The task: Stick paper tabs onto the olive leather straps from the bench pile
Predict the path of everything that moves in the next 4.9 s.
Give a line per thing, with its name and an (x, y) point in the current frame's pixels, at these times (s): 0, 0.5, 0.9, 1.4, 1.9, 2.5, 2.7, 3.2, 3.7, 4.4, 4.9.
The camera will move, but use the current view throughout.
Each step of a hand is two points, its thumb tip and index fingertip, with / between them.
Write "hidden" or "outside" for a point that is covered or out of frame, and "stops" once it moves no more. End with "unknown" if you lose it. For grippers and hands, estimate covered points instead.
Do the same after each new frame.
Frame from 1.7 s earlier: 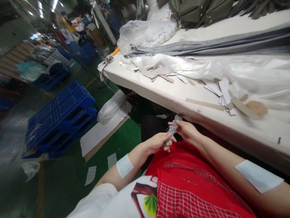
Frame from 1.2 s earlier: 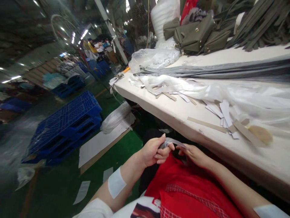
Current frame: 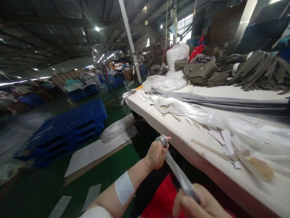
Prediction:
grey fabric strap: (169, 157) (174, 160) (175, 153) (163, 153) (175, 155) (177, 152) (180, 163) (185, 156) (188, 179) (200, 201) (196, 215)
paper tab strip: (210, 150) (210, 150) (210, 150) (210, 150) (210, 150) (210, 150) (210, 150) (210, 150) (210, 150) (210, 150) (205, 146)
left hand: (170, 148)/(172, 143) (165, 145)/(178, 171) (169, 152)/(172, 161) (158, 135)/(171, 137) (168, 143)/(176, 169) (185, 163)/(175, 162) (185, 168)/(172, 176) (181, 144)/(186, 157) (192, 158)/(194, 153) (201, 184)/(206, 190) (201, 192)/(203, 205)
right hand: (178, 197)/(176, 214) (175, 168)/(169, 161) (191, 159)/(190, 167) (166, 186)/(165, 197) (185, 163)/(181, 150) (187, 164)/(191, 173) (190, 165)/(195, 173) (189, 162)/(182, 156) (191, 178)/(192, 178) (200, 202)/(196, 196) (210, 150)/(210, 150)

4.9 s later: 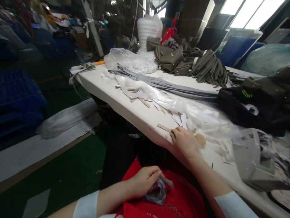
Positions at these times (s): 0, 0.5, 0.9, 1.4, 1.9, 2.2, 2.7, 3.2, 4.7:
grey fabric strap: (157, 191) (153, 184) (154, 189) (152, 191) (156, 191) (158, 192) (162, 195) (156, 181) (174, 169)
paper tab strip: (169, 130) (167, 141) (159, 193) (158, 183) (162, 175) (163, 177) (167, 183) (160, 170) (174, 172)
left hand: (163, 171)/(163, 179) (154, 167)/(157, 172) (156, 170)/(159, 174) (155, 169)/(158, 176) (161, 179)/(159, 185) (162, 181)/(162, 184) (163, 185)/(164, 188) (161, 174)/(160, 176) (177, 169)/(172, 168)
right hand: (173, 132)/(172, 133) (175, 148)/(173, 149) (167, 191)/(171, 198) (162, 184)/(162, 187) (159, 168)/(161, 180) (158, 171)/(160, 175) (160, 173)/(160, 177) (163, 166)/(158, 171) (216, 179)/(214, 162)

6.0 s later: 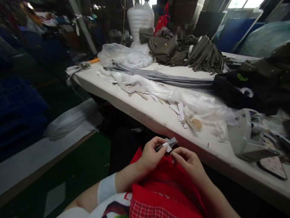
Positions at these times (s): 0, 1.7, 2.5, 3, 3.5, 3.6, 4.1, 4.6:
grey fabric strap: (167, 145) (190, 135) hidden hidden hidden hidden hidden hidden
paper tab strip: (168, 147) (194, 137) hidden hidden hidden hidden hidden hidden
left hand: (169, 147)/(167, 144) (170, 146)/(173, 140) (157, 105)/(154, 99) (156, 107)/(155, 102) stops
right hand: (172, 152)/(173, 159) (189, 145)/(185, 139) (197, 83)/(199, 81) (184, 82)/(186, 80) (184, 82)/(186, 81) (185, 81)/(187, 82) (188, 78)/(189, 80) (179, 82)/(181, 81)

